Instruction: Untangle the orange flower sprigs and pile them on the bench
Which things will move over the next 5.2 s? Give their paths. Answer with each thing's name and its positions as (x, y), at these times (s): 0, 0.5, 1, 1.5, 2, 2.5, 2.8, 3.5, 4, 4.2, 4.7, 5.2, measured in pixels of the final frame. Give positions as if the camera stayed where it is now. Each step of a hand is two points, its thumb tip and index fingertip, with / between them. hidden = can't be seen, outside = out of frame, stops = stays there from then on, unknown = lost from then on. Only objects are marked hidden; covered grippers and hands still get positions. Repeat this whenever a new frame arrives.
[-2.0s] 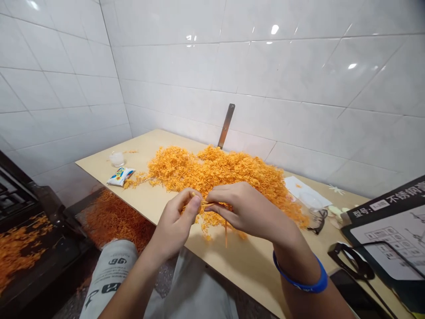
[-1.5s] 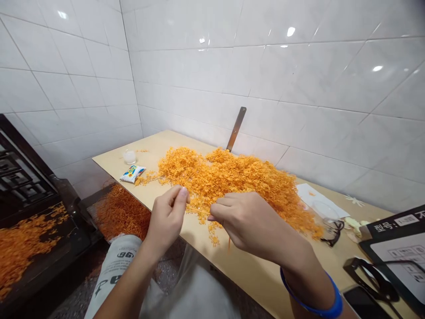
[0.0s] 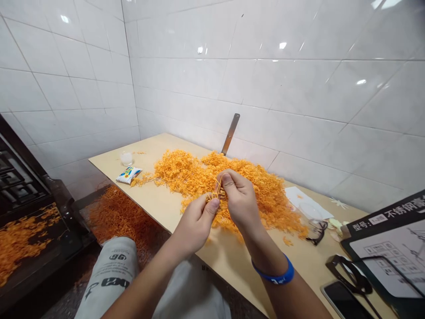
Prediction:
orange flower sprig: (216, 192) (214, 186) (212, 204) (214, 196) (271, 183) (254, 183) (250, 177) (236, 176) (265, 177) (268, 176) (250, 180) (224, 190)
left hand: (217, 198)/(211, 214) (206, 194)/(200, 209) (206, 207)/(196, 217) (206, 186)/(212, 202) (183, 179)/(183, 203) (210, 184)/(206, 197) (215, 186)/(219, 186) (215, 162)/(228, 164) (215, 184)/(205, 172) (207, 173)/(214, 171) (224, 177)/(217, 188) (207, 165)/(200, 180)
right hand: (223, 172)/(219, 189) (220, 177)/(219, 191) (196, 219)/(213, 214) (222, 180)/(224, 202) (283, 155)/(268, 180) (252, 159)/(243, 169) (246, 163)/(239, 169) (237, 165)/(237, 184) (270, 152)/(263, 165) (268, 153)/(266, 167) (246, 163)/(245, 178) (215, 196)/(235, 209)

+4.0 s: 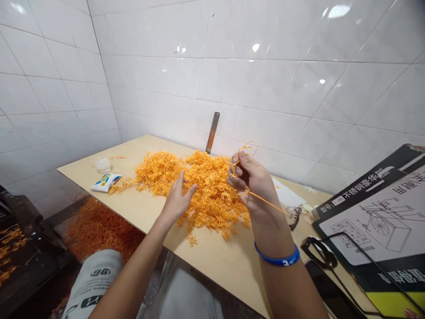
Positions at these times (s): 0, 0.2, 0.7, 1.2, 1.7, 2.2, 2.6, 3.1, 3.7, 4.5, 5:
orange flower sprig: (237, 174) (239, 173) (224, 178) (199, 191) (211, 180) (206, 178) (211, 180) (216, 182) (209, 182) (227, 191) (215, 198)
left hand: (196, 184)/(187, 172) (186, 175)/(195, 171) (201, 177)/(196, 189) (181, 166)/(177, 183) (188, 184)/(191, 183) (200, 170)/(205, 176) (191, 173)/(193, 171) (178, 169)/(185, 170) (203, 174)/(201, 160) (185, 170)/(199, 169) (197, 180)/(197, 163)
right hand: (238, 149)/(235, 163) (238, 150)/(238, 164) (218, 161)/(220, 176) (189, 198)/(211, 208) (198, 184)/(206, 195) (196, 183)/(204, 195) (205, 170)/(207, 182) (205, 169)/(207, 181) (197, 171)/(196, 173) (217, 155)/(219, 169) (211, 166)/(215, 175)

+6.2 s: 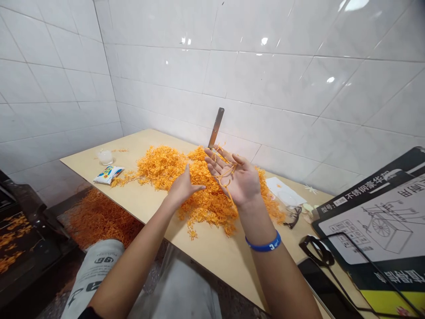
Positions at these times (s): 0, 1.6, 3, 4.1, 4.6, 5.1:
orange flower sprig: (127, 177) (131, 179) (168, 50) (172, 260) (188, 248) (194, 253)
left hand: (206, 186)/(190, 165) (95, 221)/(86, 218) (101, 215)/(112, 214) (177, 219)/(183, 218) (187, 190)/(187, 200) unknown
right hand: (231, 155)/(213, 147) (131, 175)/(130, 177) (172, 18)/(167, 15) (166, 237)/(170, 249) (186, 214)/(191, 229) (193, 219)/(196, 233)

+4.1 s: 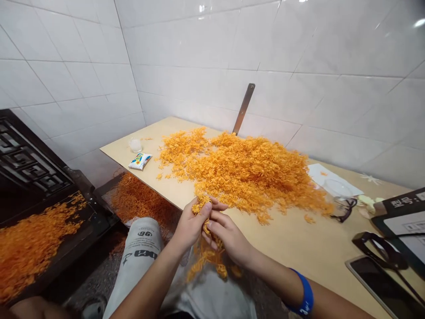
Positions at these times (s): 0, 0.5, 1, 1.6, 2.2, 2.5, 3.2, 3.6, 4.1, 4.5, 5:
orange flower sprig: (209, 241) (222, 231) (230, 237) (227, 233) (230, 240) (233, 240) (230, 238) (228, 239) (222, 228) (221, 236) (226, 241)
left hand: (211, 203)/(216, 203) (218, 175)/(217, 186) unknown
right hand: (202, 219)/(206, 231) (218, 199)/(223, 214) (226, 204)/(229, 218) (231, 204)/(228, 214) (232, 206)/(224, 212) (228, 205)/(229, 208) (228, 217)/(225, 236) (230, 208)/(223, 220) (229, 212)/(223, 211) (223, 216)/(222, 216) (226, 221)/(233, 239)

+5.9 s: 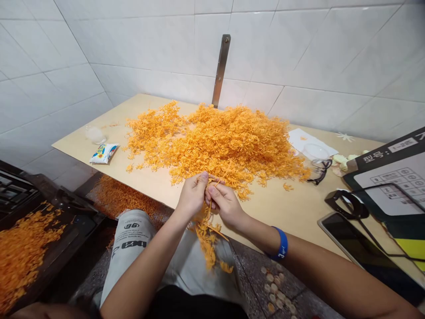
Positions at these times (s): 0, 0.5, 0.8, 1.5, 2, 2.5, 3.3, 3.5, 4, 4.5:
orange flower sprig: (207, 230) (201, 231) (210, 239) (189, 234) (190, 230) (201, 230) (189, 222) (196, 226) (186, 222) (194, 216)
left hand: (206, 167)/(212, 184) (205, 157)/(210, 151) (203, 205)/(208, 200) (188, 202)/(188, 210) (176, 195)/(184, 193) (176, 213)/(196, 202) (181, 199)/(185, 204) (194, 203)/(196, 207) (156, 170)/(159, 179) (198, 162)/(198, 171)
right hand: (209, 190)/(209, 205) (214, 182)/(213, 197) (215, 179)/(213, 194) (185, 231)/(181, 219) (190, 209)/(199, 219) (201, 195)/(209, 213) (196, 215)/(191, 220) (190, 216)/(193, 222) (199, 211)/(208, 225) (208, 191)/(208, 206)

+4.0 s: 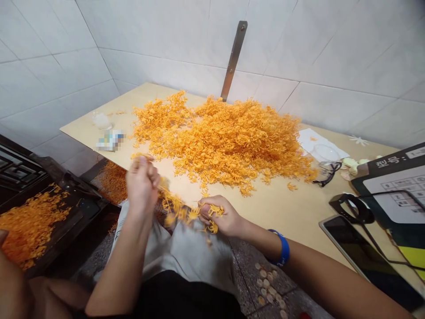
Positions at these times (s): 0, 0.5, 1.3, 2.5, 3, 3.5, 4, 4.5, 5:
orange flower sprig: (188, 211) (196, 207) (205, 205) (197, 233) (192, 224) (192, 225) (193, 218) (188, 217) (188, 221)
left hand: (162, 158)/(164, 168) (203, 154)/(203, 164) (206, 183)/(212, 175) (207, 207)/(217, 200) (202, 210)/(207, 192) (201, 194)/(207, 202) (184, 162)/(182, 172) (223, 142)/(217, 126) (191, 197)/(196, 193)
right hand: (202, 201)/(210, 216) (212, 183)/(210, 198) (209, 182)/(205, 196) (189, 221)/(185, 221) (188, 214)/(189, 218) (190, 208)/(194, 222) (195, 203)/(203, 218) (202, 198)/(203, 214) (206, 197)/(218, 216)

